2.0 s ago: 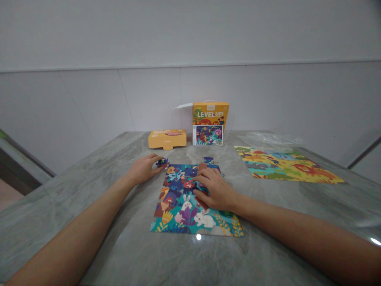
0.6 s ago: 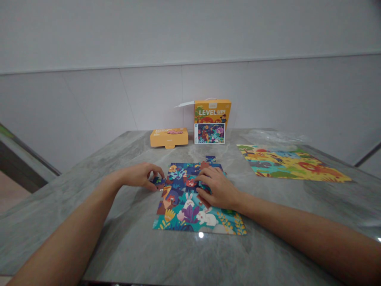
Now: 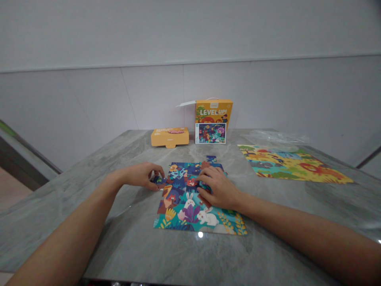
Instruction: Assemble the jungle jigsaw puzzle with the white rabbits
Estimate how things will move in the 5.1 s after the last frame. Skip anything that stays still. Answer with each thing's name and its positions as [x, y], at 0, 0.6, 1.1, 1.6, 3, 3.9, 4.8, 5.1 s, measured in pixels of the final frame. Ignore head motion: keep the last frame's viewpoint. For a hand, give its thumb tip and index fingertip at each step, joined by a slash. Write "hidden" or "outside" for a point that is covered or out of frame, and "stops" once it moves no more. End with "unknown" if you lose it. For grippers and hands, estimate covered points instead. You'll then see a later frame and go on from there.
dark blue patterned puzzle piece: [160, 181] [161, 170] [162, 172] hidden [165, 167] [163, 163] [161, 172] [161, 172]
red fox face puzzle piece: [192, 184] [192, 184] [192, 184] [192, 184] [192, 184] [192, 184] [195, 184] [186, 172]
left hand: [160, 190]/[164, 180] [164, 176]/[168, 169] [163, 177]/[170, 173] [182, 180]/[186, 172] [169, 164]/[167, 162] [167, 168]/[165, 162] [193, 203]/[196, 180] [188, 170]/[184, 175]

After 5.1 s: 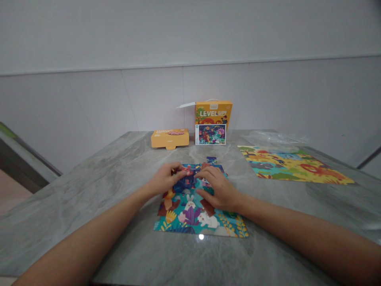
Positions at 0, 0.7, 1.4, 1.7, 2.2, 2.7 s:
red fox face puzzle piece: [186, 174] [157, 181] [171, 173] [170, 177] [167, 184] [181, 206]
left hand: [188, 172]/[184, 177] [161, 182]/[156, 179] [178, 174]/[170, 174] [176, 178]/[168, 178] [170, 183]/[162, 186] [184, 201]/[179, 203]
right hand: [199, 190]/[195, 180] [201, 186]/[196, 181] [201, 187]/[196, 182] [201, 187]/[196, 183] [204, 182]/[200, 180] [198, 190]/[194, 186]

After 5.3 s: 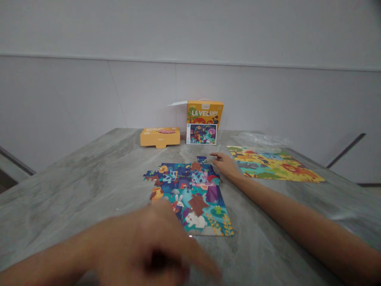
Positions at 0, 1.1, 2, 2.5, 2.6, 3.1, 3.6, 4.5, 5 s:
navy blue edge puzzle piece: [202, 159] [178, 169] [153, 165] stops
left hand: [164, 261]/[186, 263] [174, 175]/[177, 162] [155, 169]/[159, 167] [143, 158]/[152, 153] [139, 155]/[148, 150] [156, 169]/[158, 170] [155, 168]/[156, 167] [164, 176]/[168, 175] [174, 194]/[178, 181]
right hand: [215, 161]/[210, 155] [181, 168]/[183, 167] [191, 160]/[190, 164] [191, 160]/[190, 165] [191, 160]/[190, 165] [191, 161]/[190, 165] [191, 161]/[190, 166] [190, 163]/[189, 167] [191, 165]/[189, 167]

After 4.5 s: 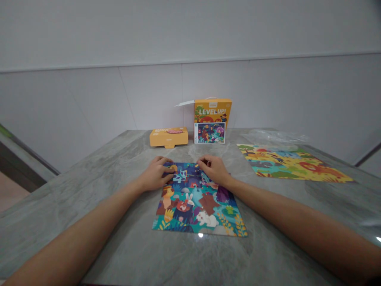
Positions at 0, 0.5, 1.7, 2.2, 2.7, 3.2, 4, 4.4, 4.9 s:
brown puzzle piece with teal patch: hidden [200, 166] [187, 171] [153, 186] [155, 183] [159, 181] [161, 181] [164, 182] [164, 182]
left hand: [174, 175]/[177, 174] [184, 193]/[188, 180] [183, 173]/[185, 164] [153, 189]/[150, 188] [154, 185]/[153, 179] [160, 184]/[157, 182] [160, 189]/[161, 186] [159, 175]/[163, 170] [160, 191]/[170, 176]
right hand: [199, 162]/[198, 166] [200, 164]/[198, 166] [189, 165]/[192, 166] [197, 165]/[197, 169] [196, 167]/[196, 171] [196, 167]/[196, 170] [196, 168]/[196, 171] [196, 167]/[196, 170] [225, 177]/[214, 162]

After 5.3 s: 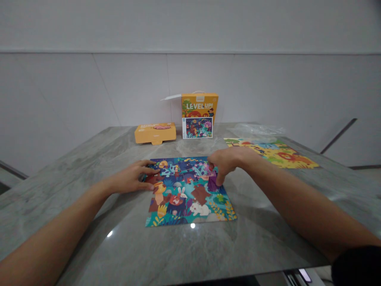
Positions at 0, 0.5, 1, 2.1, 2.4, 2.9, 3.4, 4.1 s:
red fox face puzzle piece: [176, 201] [176, 201] [176, 201] [176, 201] [176, 201] [176, 201] [176, 201] [162, 195]
brown puzzle piece: [201, 194] [204, 190] [159, 201] [148, 192] [148, 191] [153, 171] stops
left hand: [155, 187]/[161, 172] [152, 166]/[154, 165] [160, 195]/[158, 197] [144, 207]/[142, 193] [142, 205]/[140, 192] [152, 175]/[148, 171] [155, 173]/[158, 170] [165, 207]/[167, 194]
right hand: [207, 178]/[211, 166] [215, 197]/[203, 185] [163, 192]/[162, 189] [162, 199]/[159, 202] [170, 185]/[160, 184] [178, 192]/[178, 190] [185, 235]/[183, 242] [172, 242]/[168, 237]

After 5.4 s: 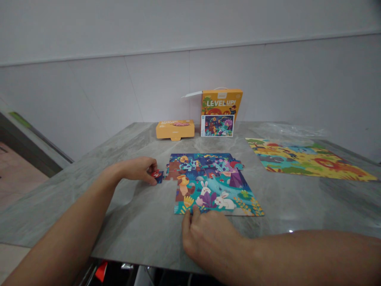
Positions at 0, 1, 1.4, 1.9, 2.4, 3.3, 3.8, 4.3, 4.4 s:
red fox face puzzle piece: [157, 175] [159, 171] [160, 170] [164, 171] hidden hidden hidden hidden hidden
brown puzzle piece: [174, 167] [174, 167] [174, 167] [174, 171] [169, 180] [168, 189] [170, 189] [171, 185] [171, 185]
left hand: [156, 183]/[155, 174] [162, 177]/[164, 176] [169, 174]/[170, 170] [172, 179]/[171, 170] [166, 188]/[168, 177] [172, 182]/[178, 180] [169, 199]/[174, 185] [170, 195]/[174, 182] [170, 195]/[174, 182]

